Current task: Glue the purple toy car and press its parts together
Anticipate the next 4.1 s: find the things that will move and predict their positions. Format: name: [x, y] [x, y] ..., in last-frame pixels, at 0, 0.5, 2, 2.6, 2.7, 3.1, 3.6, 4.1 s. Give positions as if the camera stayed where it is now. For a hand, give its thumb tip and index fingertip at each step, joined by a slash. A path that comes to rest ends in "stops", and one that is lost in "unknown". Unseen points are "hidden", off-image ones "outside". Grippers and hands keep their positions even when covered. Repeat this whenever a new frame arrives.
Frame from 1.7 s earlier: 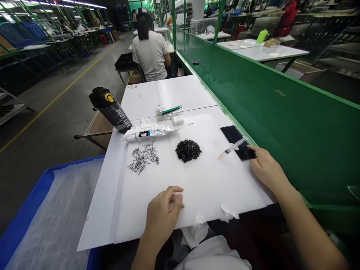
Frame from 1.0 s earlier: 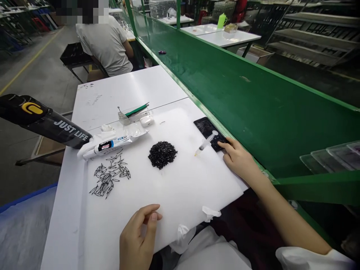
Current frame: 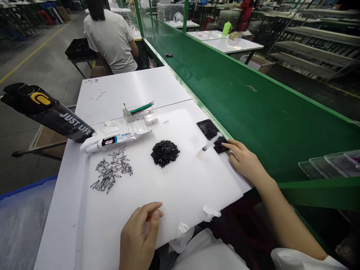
right hand: [231, 153]/[222, 145] [232, 153]/[222, 143] [223, 133]/[214, 130] [221, 133]/[213, 129] [222, 133]/[214, 128] [220, 137]/[216, 127] [223, 139]/[215, 128] [221, 137]/[216, 126]

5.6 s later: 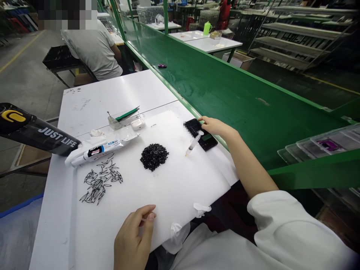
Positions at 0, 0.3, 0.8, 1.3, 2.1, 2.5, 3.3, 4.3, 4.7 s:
left hand: [152, 215]/[153, 210] [153, 211]/[158, 207] [158, 194]/[160, 201] [158, 197]/[163, 202] [159, 197]/[164, 201] stops
right hand: [204, 128]/[197, 122] [203, 123]/[196, 120] [202, 123]/[194, 119] [196, 130]/[188, 128] [202, 124]/[195, 120] [203, 124]/[195, 119] [203, 123]/[194, 121] [209, 133]/[207, 132] [213, 140]/[209, 134]

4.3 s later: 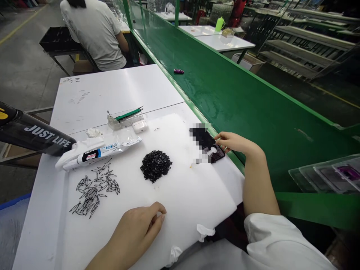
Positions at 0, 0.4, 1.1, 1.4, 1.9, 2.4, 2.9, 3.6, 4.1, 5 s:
right hand: [217, 143]/[213, 141] [221, 152]/[216, 144] [211, 156]/[211, 136] [216, 149]/[213, 135] [216, 149]/[213, 136] [215, 152]/[212, 136] [217, 143]/[212, 137] [217, 141]/[213, 139] [208, 133]/[201, 126] [217, 145]/[210, 135]

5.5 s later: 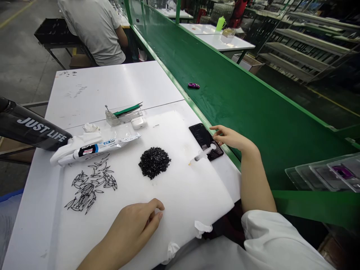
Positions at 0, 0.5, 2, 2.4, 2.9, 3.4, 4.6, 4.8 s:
right hand: [214, 138]/[209, 130] [209, 133]/[202, 125] [207, 135]/[199, 133] [209, 133]/[202, 126] [207, 130]/[201, 125] [211, 131]/[206, 128] [209, 136]/[208, 133] [207, 136]/[207, 133]

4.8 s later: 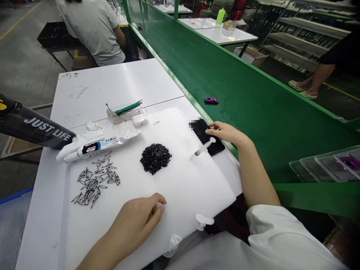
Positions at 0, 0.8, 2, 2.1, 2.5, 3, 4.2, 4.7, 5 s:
right hand: [207, 131]/[208, 129] [213, 130]/[209, 130] [209, 128]/[205, 120] [208, 135]/[207, 121] [208, 139]/[205, 124] [207, 135]/[200, 130] [211, 130]/[208, 123] [216, 148]/[212, 128] [203, 130]/[202, 121]

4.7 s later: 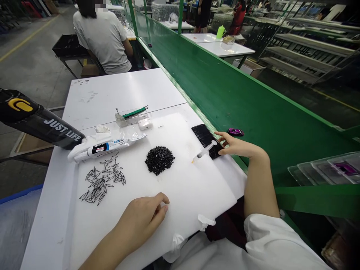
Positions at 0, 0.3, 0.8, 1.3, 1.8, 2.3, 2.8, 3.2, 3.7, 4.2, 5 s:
purple toy car: [235, 133] [235, 133] [235, 133] [235, 133] [248, 141] [189, 207] [183, 214] [169, 218] [169, 234] [160, 225] [154, 210]
clear glue syringe: [205, 151] [205, 151] [205, 151] [205, 151] [205, 151] [205, 151] [205, 151] [205, 151] [205, 152] [197, 165] [173, 213]
left hand: [163, 204]/[167, 207] [163, 204]/[167, 207] [164, 204]/[167, 206] [165, 203]/[167, 207] [165, 204]/[167, 208] [167, 203]/[167, 207] [173, 216]/[172, 198] [163, 213]/[166, 194] [163, 216]/[178, 202] [169, 215]/[171, 196] [167, 205]/[164, 199]
right hand: [217, 151]/[213, 133] [205, 134]/[203, 125] [220, 131]/[213, 130] [218, 128]/[213, 127] [241, 141]/[241, 138] [192, 208]/[180, 201] [212, 131]/[210, 126] [215, 131]/[214, 126] [213, 140]/[212, 128] [214, 147]/[208, 138] [210, 216]/[205, 211]

